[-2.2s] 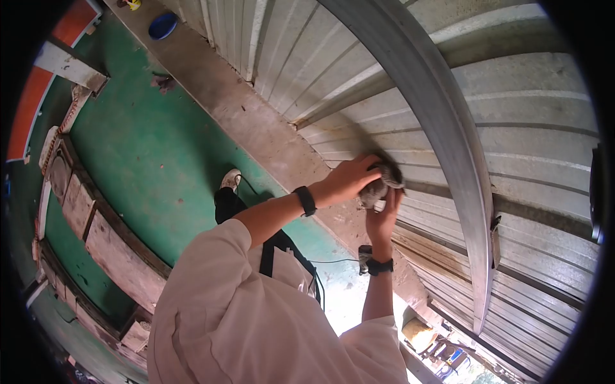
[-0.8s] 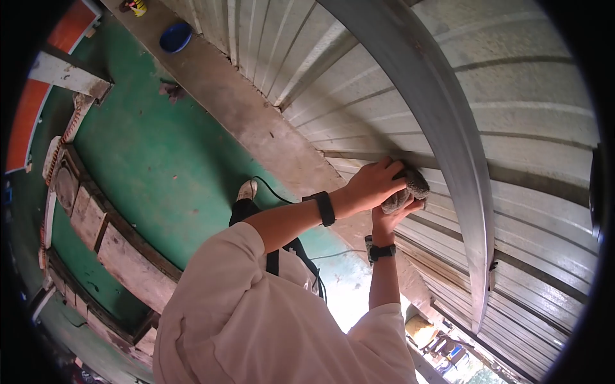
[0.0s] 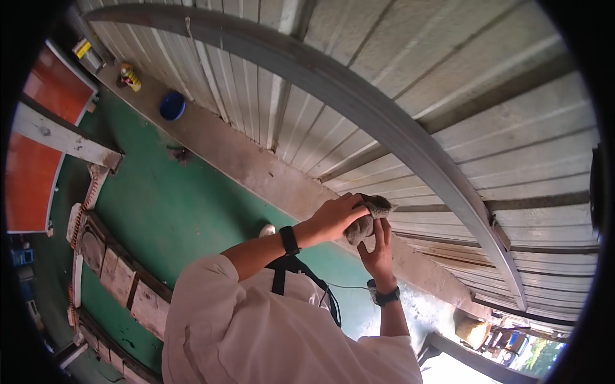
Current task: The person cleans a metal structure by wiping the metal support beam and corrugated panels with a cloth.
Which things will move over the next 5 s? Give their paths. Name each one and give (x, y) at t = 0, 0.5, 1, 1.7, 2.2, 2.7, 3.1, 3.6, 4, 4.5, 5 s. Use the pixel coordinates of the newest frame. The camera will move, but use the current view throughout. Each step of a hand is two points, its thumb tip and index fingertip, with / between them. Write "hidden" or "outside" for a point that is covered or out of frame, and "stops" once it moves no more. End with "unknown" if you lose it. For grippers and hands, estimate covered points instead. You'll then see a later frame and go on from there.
gray-brown cleaning cloth: (368, 216) (460, 190) (344, 27) (434, 90) (510, 37) (385, 66) outside (419, 57) outside (362, 93) (354, 124)
left hand: (352, 226)/(367, 212) (436, 210)/(456, 202) (316, 37)/(336, 5) (400, 107)/(440, 66) unknown
right hand: (360, 240)/(375, 216) (408, 219)/(462, 196) (329, 86)/(358, 33) (391, 145)/(448, 97) (454, 81)/(521, 40) (349, 127)/(395, 73) (337, 63)/outside (378, 120)/(436, 65) unknown

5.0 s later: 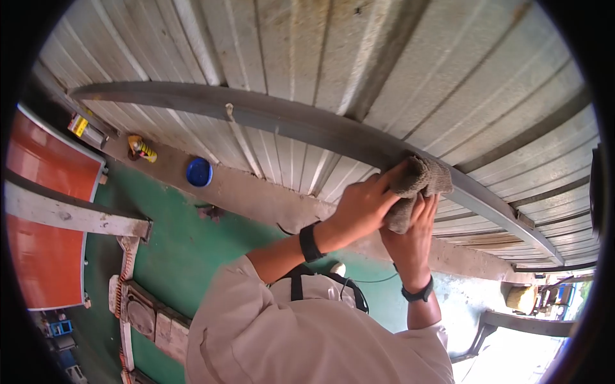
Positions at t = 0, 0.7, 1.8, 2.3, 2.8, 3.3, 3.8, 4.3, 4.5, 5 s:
gray-brown cleaning cloth: (415, 188) (379, 194) (385, 203) (374, 201) (360, 189) (393, 210) (414, 225) (383, 234) (371, 203) (227, 68)
left hand: (390, 207)/(407, 185) (370, 205)/(373, 198) (373, 212)/(377, 201) (359, 210)/(364, 198) (353, 200)/(353, 181) (381, 218)/(386, 205) (404, 234)/(408, 223) (368, 267)/(391, 232) (340, 249)/(365, 206) (229, 104)/(219, 58)
right hand: (391, 211)/(415, 182) (360, 211)/(378, 193) (371, 213)/(389, 196) (363, 216)/(374, 197) (351, 199)/(367, 181) (383, 220)/(393, 206) (397, 237)/(409, 223) (365, 254)/(392, 228) (344, 227)/(377, 204) (241, 114)/(227, 59)

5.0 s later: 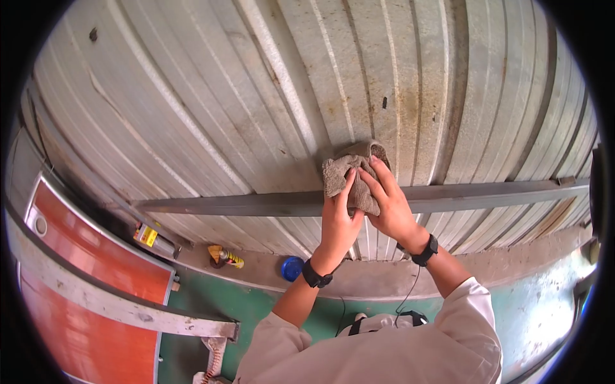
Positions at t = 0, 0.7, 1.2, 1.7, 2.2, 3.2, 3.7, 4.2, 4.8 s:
gray-brown cleaning cloth: (355, 176) (427, 174) (436, 134) (376, 193) (413, 194) (395, 209) (450, 206) (428, 229) (364, 241)
left hand: (360, 202)/(354, 170) (418, 203)/(421, 174) (433, 168)/(432, 130) (370, 221)/(364, 184) (412, 224)/(402, 190) (397, 232)/(385, 195) (448, 228)/(442, 186) (427, 254)/(436, 218) (369, 251)/(359, 235)
right hand: (368, 206)/(359, 169) (421, 208)/(437, 164) (427, 172)/(447, 125) (364, 231)/(372, 197) (401, 231)/(408, 203) (390, 241)/(394, 216) (439, 234)/(445, 204) (429, 250)/(435, 228) (377, 252)/(366, 239)

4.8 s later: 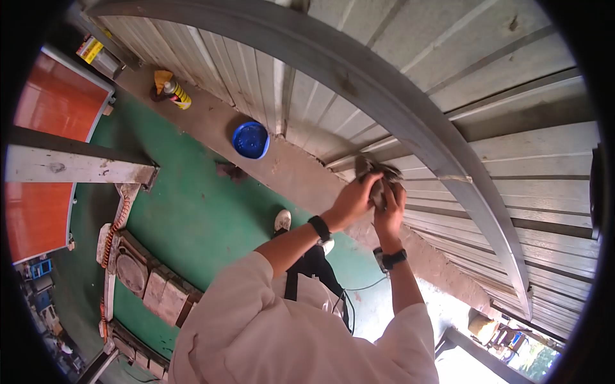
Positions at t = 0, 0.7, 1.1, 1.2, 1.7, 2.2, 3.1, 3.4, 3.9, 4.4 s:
gray-brown cleaning cloth: (378, 180) (405, 204) (401, 170) (396, 173) (407, 207) (419, 207) (412, 246) (433, 211) hidden outside
left hand: (375, 195)/(381, 171) (397, 220)/(409, 199) (396, 199)/(412, 167) (390, 196)/(405, 167) (402, 219)/(415, 199) (406, 217)/(423, 202) (389, 265)/(430, 269) (370, 298)/(481, 254) unknown
right hand: (381, 200)/(382, 180) (401, 216)/(408, 203) (402, 194)/(413, 172) (398, 193)/(405, 171) (406, 219)/(415, 205) (417, 219)/(427, 209) (384, 267)/(425, 225) (389, 264)/(475, 174) unknown

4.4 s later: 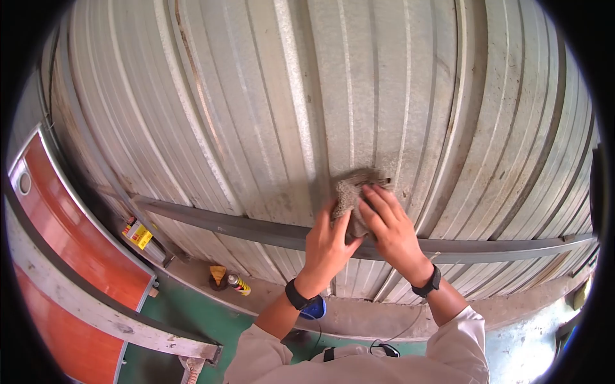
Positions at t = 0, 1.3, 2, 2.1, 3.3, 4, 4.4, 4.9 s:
gray-brown cleaning cloth: (357, 199) (356, 181) (429, 199) (435, 161) (340, 211) (426, 243) (415, 245) (314, 239)
left hand: (358, 232)/(347, 199) (343, 200)/(344, 181) (408, 215)/(423, 201) (411, 182)/(427, 166) (328, 223)/(332, 200) (419, 261)/(425, 240) (407, 263)/(408, 248) (310, 257)/(307, 238)
right hand: (373, 226)/(361, 199) (370, 202)/(366, 171) (424, 220)/(433, 191) (429, 184)/(439, 151) (343, 237)/(351, 195) (426, 265)/(431, 240) (413, 267)/(421, 239) (319, 261)/(320, 231)

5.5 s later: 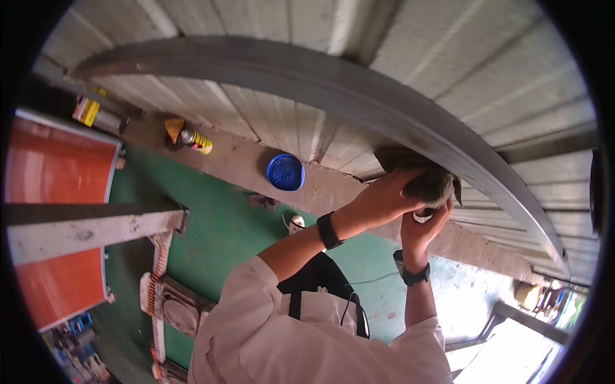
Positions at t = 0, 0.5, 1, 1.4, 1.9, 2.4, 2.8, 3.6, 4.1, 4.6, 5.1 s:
gray-brown cleaning cloth: (430, 185) (350, 155) (402, 178) (390, 180) (392, 178) (346, 153) (347, 153) (406, 160) (358, 172) (430, 211) outside
left hand: (422, 206)/(427, 174) (335, 170)/(339, 154) (390, 191)/(398, 177) (378, 192)/(384, 178) (380, 190)/(384, 178) (334, 165)/(333, 153) (337, 166)/(340, 155) (389, 172)/(397, 161) (346, 188)/(351, 172) (383, 284)/(422, 273) (188, 34)/outside
right hand: (411, 198)/(438, 190) (351, 173)/(356, 149) (396, 194)/(410, 177) (384, 193)/(396, 177) (384, 190)/(397, 178) (343, 167)/(355, 146) (347, 168)/(357, 150) (395, 172)/(416, 158) (351, 190)/(362, 177) (379, 233)/(474, 210) (203, 22)/outside

